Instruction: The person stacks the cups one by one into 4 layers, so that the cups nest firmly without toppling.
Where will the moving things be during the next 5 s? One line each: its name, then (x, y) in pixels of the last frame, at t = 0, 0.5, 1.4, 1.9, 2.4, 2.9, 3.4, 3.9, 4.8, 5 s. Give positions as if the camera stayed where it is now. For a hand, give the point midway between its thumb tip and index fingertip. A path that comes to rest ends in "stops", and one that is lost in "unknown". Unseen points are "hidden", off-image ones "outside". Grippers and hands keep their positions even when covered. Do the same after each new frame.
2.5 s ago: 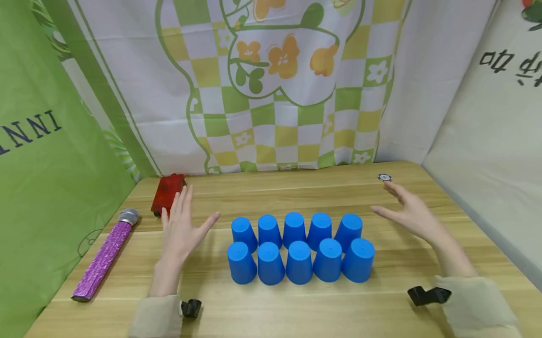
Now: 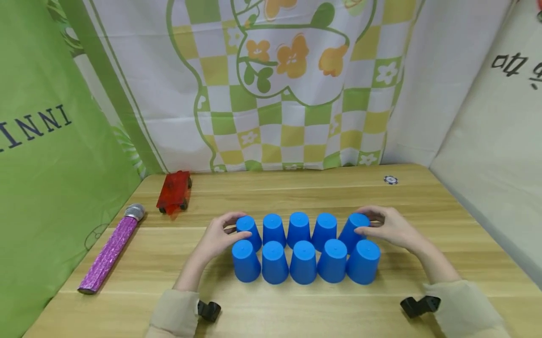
blue plastic cup: (355, 229) (352, 222) (326, 189) (313, 195) (311, 201) stops
blue plastic cup: (248, 232) (248, 231) (248, 232) (248, 231) (248, 232) (248, 231) (248, 231) (246, 232) (237, 218) (239, 213)
right hand: (358, 220) (356, 207) (326, 177) (314, 185) (312, 192) (312, 192) (319, 185) (342, 188) (340, 215) (338, 218)

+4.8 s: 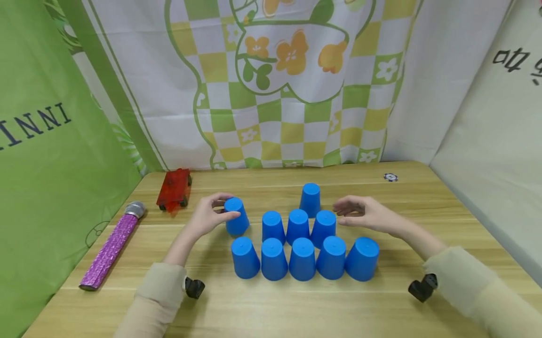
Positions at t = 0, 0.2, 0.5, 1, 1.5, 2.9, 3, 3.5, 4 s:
blue plastic cup: (236, 216) (238, 211) (238, 200) (250, 190) (273, 190) (284, 201) stops
blue plastic cup: (324, 227) (324, 227) (324, 227) (324, 227) (325, 227) (325, 227) (324, 228) (327, 223) (341, 208)
left hand: (242, 204) (244, 198) (246, 188) (258, 178) (277, 179) (285, 191) (281, 191) (263, 199) (255, 206)
right hand: (339, 213) (336, 216) (333, 215) (329, 216) (328, 217) (327, 221) (327, 222) (330, 213) (346, 194)

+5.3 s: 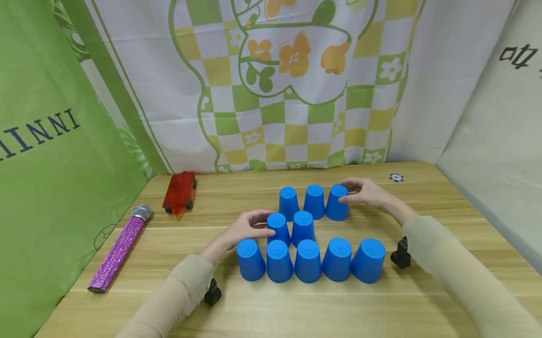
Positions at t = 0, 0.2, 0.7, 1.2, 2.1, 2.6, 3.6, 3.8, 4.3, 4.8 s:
blue plastic cup: (278, 228) (278, 229) (277, 228) (269, 227) (257, 211) (259, 206) (267, 204) stops
left hand: (277, 221) (279, 221) (278, 221) (270, 216) (258, 200) (261, 195) (270, 194) (271, 195) (270, 197) (264, 198)
right hand: (340, 192) (340, 192) (340, 193) (342, 191) (390, 197) (396, 220) (376, 242) (376, 243) (373, 246) (372, 246)

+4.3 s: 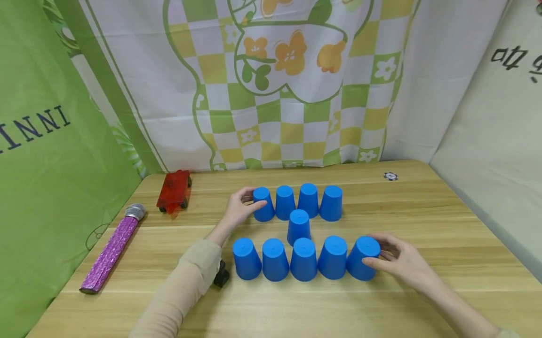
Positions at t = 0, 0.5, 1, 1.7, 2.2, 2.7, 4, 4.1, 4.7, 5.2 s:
blue plastic cup: (363, 258) (363, 257) (368, 251) (373, 211) (355, 178) (328, 172) (323, 176) stops
blue plastic cup: (246, 258) (246, 258) (246, 258) (246, 258) (246, 258) (246, 258) (247, 258) (246, 258) (243, 250) (235, 226)
left hand: (265, 195) (259, 197) (227, 196) (220, 218) (235, 230) (248, 241) (250, 245) (250, 245) (245, 237) (239, 214)
right hand: (368, 244) (367, 244) (374, 237) (381, 198) (361, 164) (332, 160) (326, 166) (327, 167) (351, 179) (368, 204)

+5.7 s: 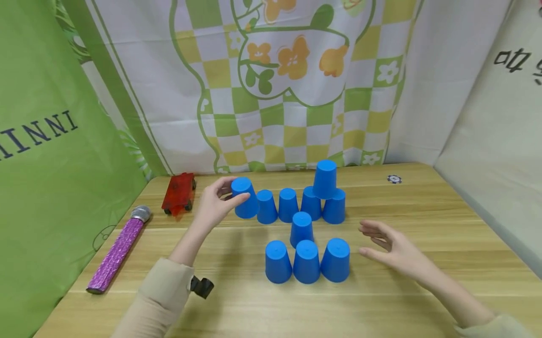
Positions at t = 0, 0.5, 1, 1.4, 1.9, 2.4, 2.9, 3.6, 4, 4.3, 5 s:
blue plastic cup: (245, 198) (261, 183) (272, 181) stops
blue plastic cup: (335, 259) (335, 259) (335, 259) (336, 260) (335, 260) (336, 261) (344, 259) (365, 192) (346, 156) (321, 148) (301, 165)
left hand: (249, 187) (264, 171) (276, 170) unknown
right hand: (362, 233) (347, 245) (342, 247) (340, 247) (337, 247) (338, 249) (347, 246) (372, 178) (352, 141) (325, 135) (301, 154)

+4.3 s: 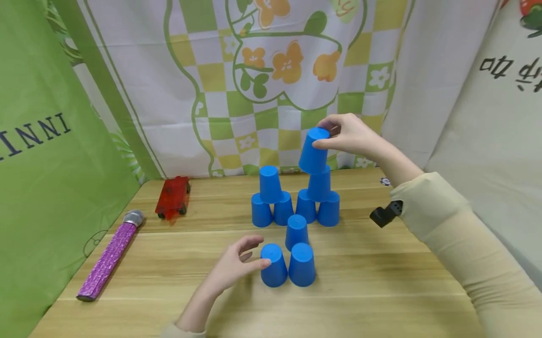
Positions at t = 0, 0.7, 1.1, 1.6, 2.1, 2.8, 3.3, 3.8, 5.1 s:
blue plastic cup: (315, 150) (295, 167) (293, 180) stops
blue plastic cup: (274, 265) (273, 264) (273, 264) (273, 264) (273, 265) (262, 253) (248, 214) (248, 174) (279, 152)
left hand: (270, 247) (277, 254) (278, 253) (278, 252) (278, 253) (266, 240) (254, 205) (251, 163) (283, 142)
right hand: (319, 137) (296, 156) (293, 167) (293, 171) (294, 171) (308, 153) (327, 205) (324, 231) (304, 251)

